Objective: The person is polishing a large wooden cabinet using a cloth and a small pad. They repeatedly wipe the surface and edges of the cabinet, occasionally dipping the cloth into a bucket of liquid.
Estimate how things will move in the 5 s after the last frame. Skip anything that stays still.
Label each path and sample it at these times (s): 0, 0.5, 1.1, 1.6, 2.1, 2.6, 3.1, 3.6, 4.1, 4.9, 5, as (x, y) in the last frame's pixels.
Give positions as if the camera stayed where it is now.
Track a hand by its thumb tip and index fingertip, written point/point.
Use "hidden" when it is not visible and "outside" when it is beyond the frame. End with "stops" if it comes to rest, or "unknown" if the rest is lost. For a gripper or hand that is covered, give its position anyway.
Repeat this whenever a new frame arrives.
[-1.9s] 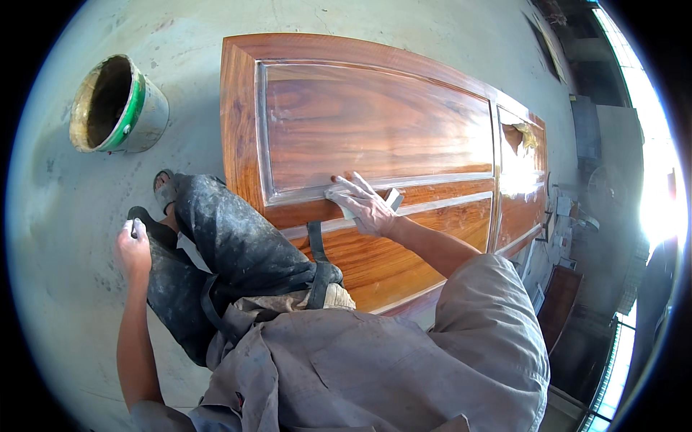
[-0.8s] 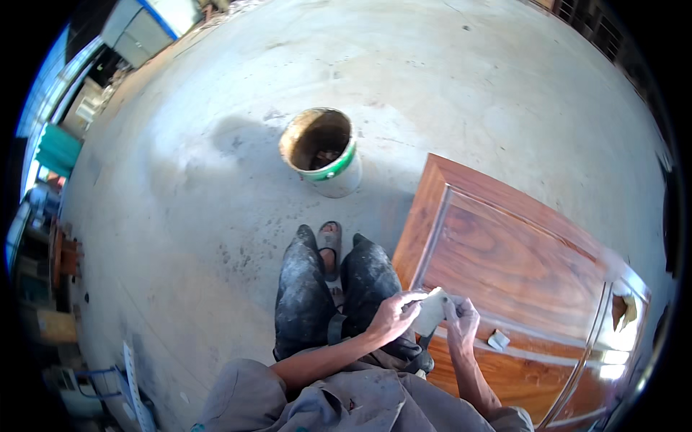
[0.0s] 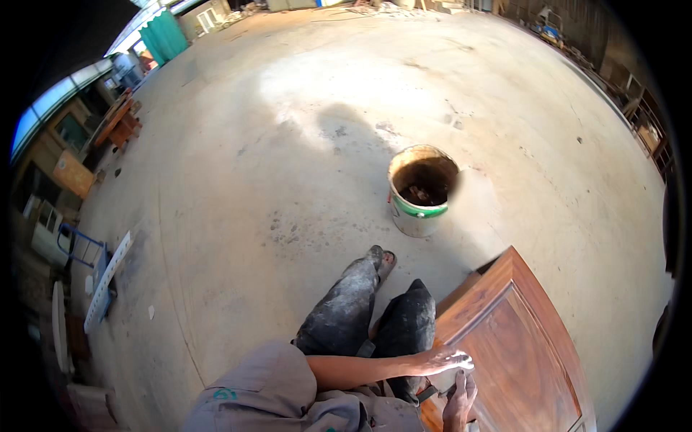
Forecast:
white folded sanding cloth: (446, 379) (461, 341) (483, 305) (486, 290) (491, 285) (486, 280) (490, 281) (504, 301) (499, 294) (487, 279) (491, 287)
left hand: (462, 365)/(465, 362) (449, 341)/(475, 325) (474, 307)/(492, 288) (481, 288)/(499, 281) (491, 287)/(505, 290) (487, 280)/(501, 286) (487, 282)/(502, 286) (499, 299)/(516, 306) (495, 295)/(511, 300) (480, 282)/(499, 285) (480, 285)/(501, 290)
right hand: (461, 372)/(454, 368) (513, 357)/(526, 350) (534, 376)/(549, 372) stops

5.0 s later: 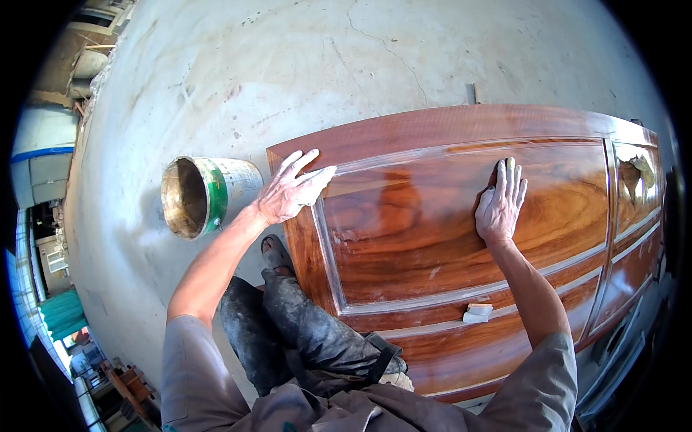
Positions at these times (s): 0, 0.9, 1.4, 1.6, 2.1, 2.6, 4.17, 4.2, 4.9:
white folded sanding cloth: (315, 187) (328, 185) (379, 179) (340, 182) (386, 171) (463, 158) (449, 163) (422, 168) (317, 193)
left hand: (305, 199)/(327, 176) (332, 191)/(350, 170) (367, 181)/(389, 168) (340, 186)/(367, 173) (382, 174)/(418, 157) (439, 158)/(478, 151) (401, 165)/(444, 157) (386, 170)/(428, 161) (294, 194)/(331, 181)

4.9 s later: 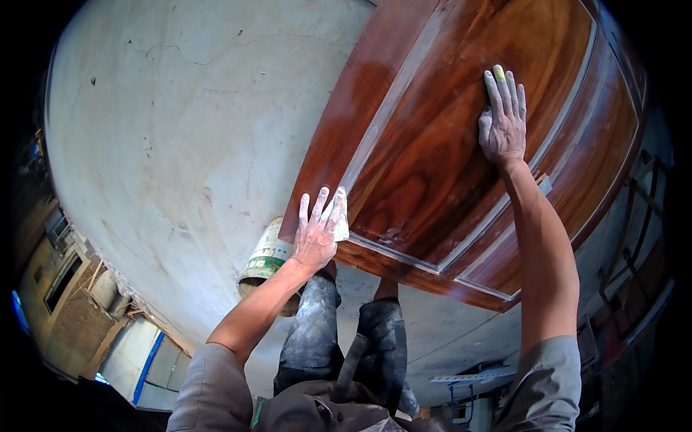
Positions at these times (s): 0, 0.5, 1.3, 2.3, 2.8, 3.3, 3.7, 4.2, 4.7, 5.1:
white folded sanding cloth: (339, 219) (340, 215) (325, 234) (409, 92) (345, 207) (383, 135) (406, 70) (409, 77) (396, 83) (400, 90)
left hand: (327, 234)/(338, 205) (334, 219)/(347, 190) (321, 227)/(342, 202) (388, 103)/(417, 69) (328, 225)/(348, 195) (362, 148)/(386, 112) (387, 91)/(415, 51) (384, 86)/(419, 52) (384, 89)/(410, 54) (385, 99)/(413, 63)
right hand: (490, 110)/(488, 72) (491, 109)/(491, 71) (489, 113)/(490, 74) (487, 112)/(488, 72) (488, 111)/(489, 72) (485, 114)/(486, 74) (478, 116)/(479, 75) (479, 120)/(479, 77) (473, 120)/(475, 78) (473, 123)/(502, 104)

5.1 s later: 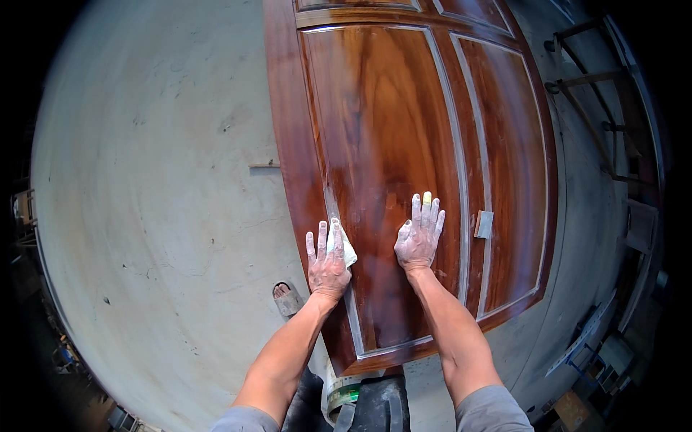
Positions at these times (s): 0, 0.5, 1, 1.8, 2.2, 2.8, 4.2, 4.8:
white folded sanding cloth: (344, 247) (346, 245) (312, 146) (314, 161) (307, 155) (313, 145) (346, 232) (321, 212)
small gray sandpaper pad: (483, 224) (483, 224) (483, 224) (483, 224) (483, 224) (483, 224) (370, 209) (353, 222)
left hand: (340, 257)/(337, 225) (340, 253)/(339, 219) (307, 159)/(303, 121) (310, 175)/(306, 134) (304, 164)/(302, 124) (327, 160)/(327, 131) (352, 214)/(356, 207) (339, 234)/(340, 219)
right hand: (405, 225)/(413, 196) (407, 229)/(424, 204) (402, 235)/(421, 209) (409, 205)/(432, 178) (405, 204)/(429, 177) (411, 190)/(431, 168) (377, 201)/(372, 201) (361, 222)/(354, 207)

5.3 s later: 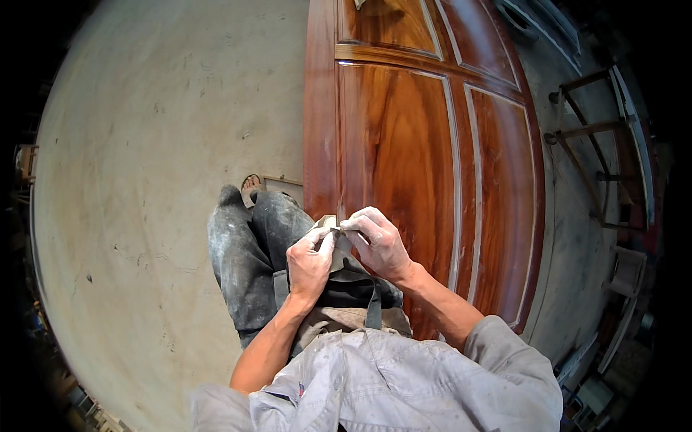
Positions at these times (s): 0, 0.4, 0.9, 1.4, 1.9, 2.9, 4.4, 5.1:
white folded sanding cloth: (327, 229) (329, 247) (331, 259) (323, 252) (315, 254) (204, 211) stops
small gray sandpaper pad: (342, 234) (336, 230) (336, 240) (336, 238) (335, 239) (354, 216) (351, 60) (355, 215)
left hand: (331, 236)/(330, 230) (324, 228)/(329, 228) (328, 241)/(332, 240) (323, 239)/(328, 232) (319, 239)/(326, 231) (210, 216)/(210, 207) (210, 221)/(210, 212) (208, 214)/(206, 206)
right hand: (349, 232)/(347, 226) (342, 240)/(338, 230) (345, 236)/(334, 224) (342, 243)/(336, 234) (343, 243)/(336, 232) (351, 218)/(355, 218) (345, 66)/(351, 69) (348, 213)/(356, 208)

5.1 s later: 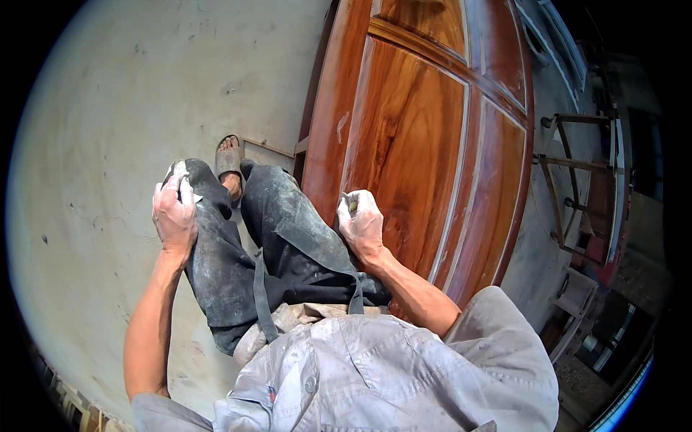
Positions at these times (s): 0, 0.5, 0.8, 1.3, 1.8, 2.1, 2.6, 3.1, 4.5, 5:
white folded sanding cloth: (180, 179) (182, 177) (182, 177) (188, 174) (228, 114) (304, 80) stops
small gray sandpaper pad: (349, 202) (357, 189) (354, 198) (363, 111) (366, 112) (373, 71) (438, 52) (452, 82) (393, 53) (449, 75)
left hand: (185, 182)/(183, 171) (185, 182)/(184, 173) (186, 181)/(184, 172) (190, 181)/(189, 172) (245, 127)/(242, 117) (327, 79)/(313, 90) (322, 78)/(306, 89) (319, 78)/(299, 82) (323, 79)/(304, 86) (321, 79)/(297, 78)
right hand: (343, 199)/(352, 195) (352, 189)/(359, 189) (349, 193)/(357, 192) (363, 115)/(371, 117) (361, 106)/(370, 109) (368, 68)/(376, 71) (432, 48)/(434, 50) (454, 82)/(451, 78) (390, 52)/(390, 50) (450, 77)/(450, 73)

